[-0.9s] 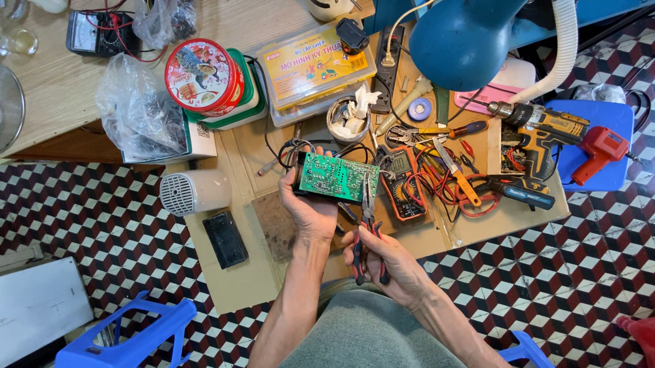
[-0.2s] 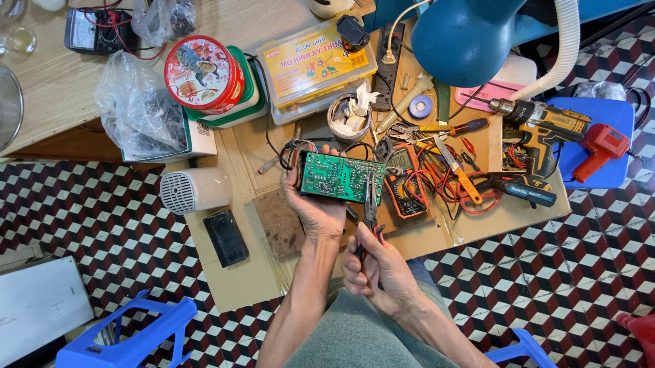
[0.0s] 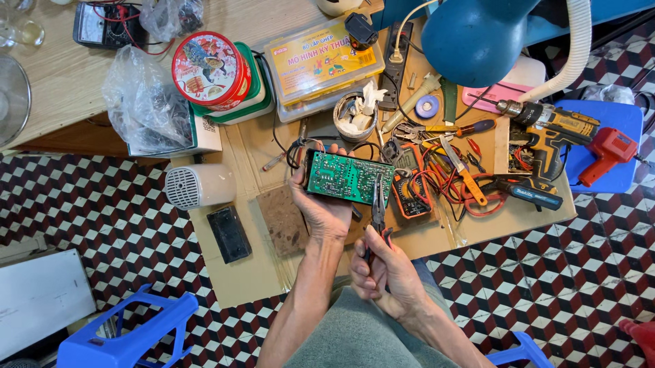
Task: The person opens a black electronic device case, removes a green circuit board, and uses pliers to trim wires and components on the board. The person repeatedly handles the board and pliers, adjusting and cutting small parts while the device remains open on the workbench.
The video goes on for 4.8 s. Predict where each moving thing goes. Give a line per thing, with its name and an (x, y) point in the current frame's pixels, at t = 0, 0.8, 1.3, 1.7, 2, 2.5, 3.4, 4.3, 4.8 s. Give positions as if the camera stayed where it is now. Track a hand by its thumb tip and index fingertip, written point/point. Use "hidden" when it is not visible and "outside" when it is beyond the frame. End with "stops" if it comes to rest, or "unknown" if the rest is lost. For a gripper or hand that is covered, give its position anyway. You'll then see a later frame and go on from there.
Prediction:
green circuit board with black case: (348, 179) (353, 171) (355, 172) (365, 166) (361, 165) (212, 171) (305, 139) (368, 109) (366, 109)
red and black needle-nose pliers: (379, 223) (382, 230) (382, 234) (380, 234) (378, 234) (382, 214) (379, 192) stops
blue-handled cutting pliers: (354, 212) (354, 212) (354, 212) (354, 212) (354, 212) (354, 212) (382, 235) (421, 124) (414, 118)
left hand: (299, 167)/(319, 145) (311, 144)/(337, 131) (322, 133)/(351, 129) (353, 117)/(372, 129) (340, 112)/(371, 126) (206, 166)/(207, 162) (303, 127)/(308, 124) (383, 95)/(356, 104) (380, 92)/(355, 101)
right hand: (375, 230)/(362, 251) (379, 234)/(370, 256) (380, 239)/(372, 264) (379, 241)/(374, 267) (376, 238)/(369, 266) (371, 226)/(380, 239) (398, 248)/(388, 244) (403, 170)/(405, 158) (404, 170)/(408, 146)

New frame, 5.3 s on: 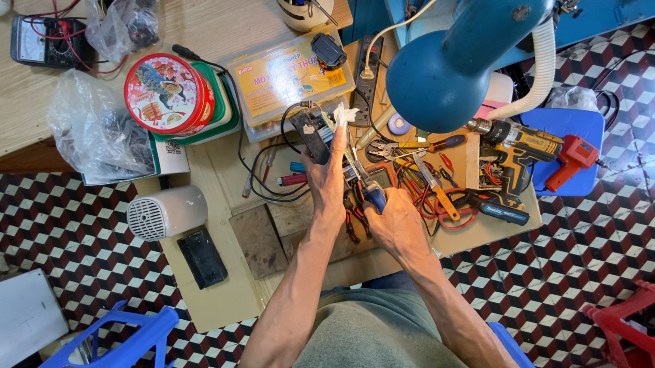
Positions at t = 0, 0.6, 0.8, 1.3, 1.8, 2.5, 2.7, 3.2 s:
green circuit board with black case: (330, 142) (321, 164) (318, 164) (311, 168) (307, 170) (299, 173) (301, 173) (319, 176)
blue-handled cutting pliers: (369, 189) (366, 197) (368, 198) (365, 201) (364, 201) (361, 205) (362, 205) (368, 210)
left hand: (341, 134)/(320, 138) (329, 157)/(316, 154) (325, 157)/(321, 154) (320, 164)/(310, 160) (312, 165)/(317, 164) (300, 172)/(312, 166) (297, 173)/(309, 161) (303, 175)/(314, 158)

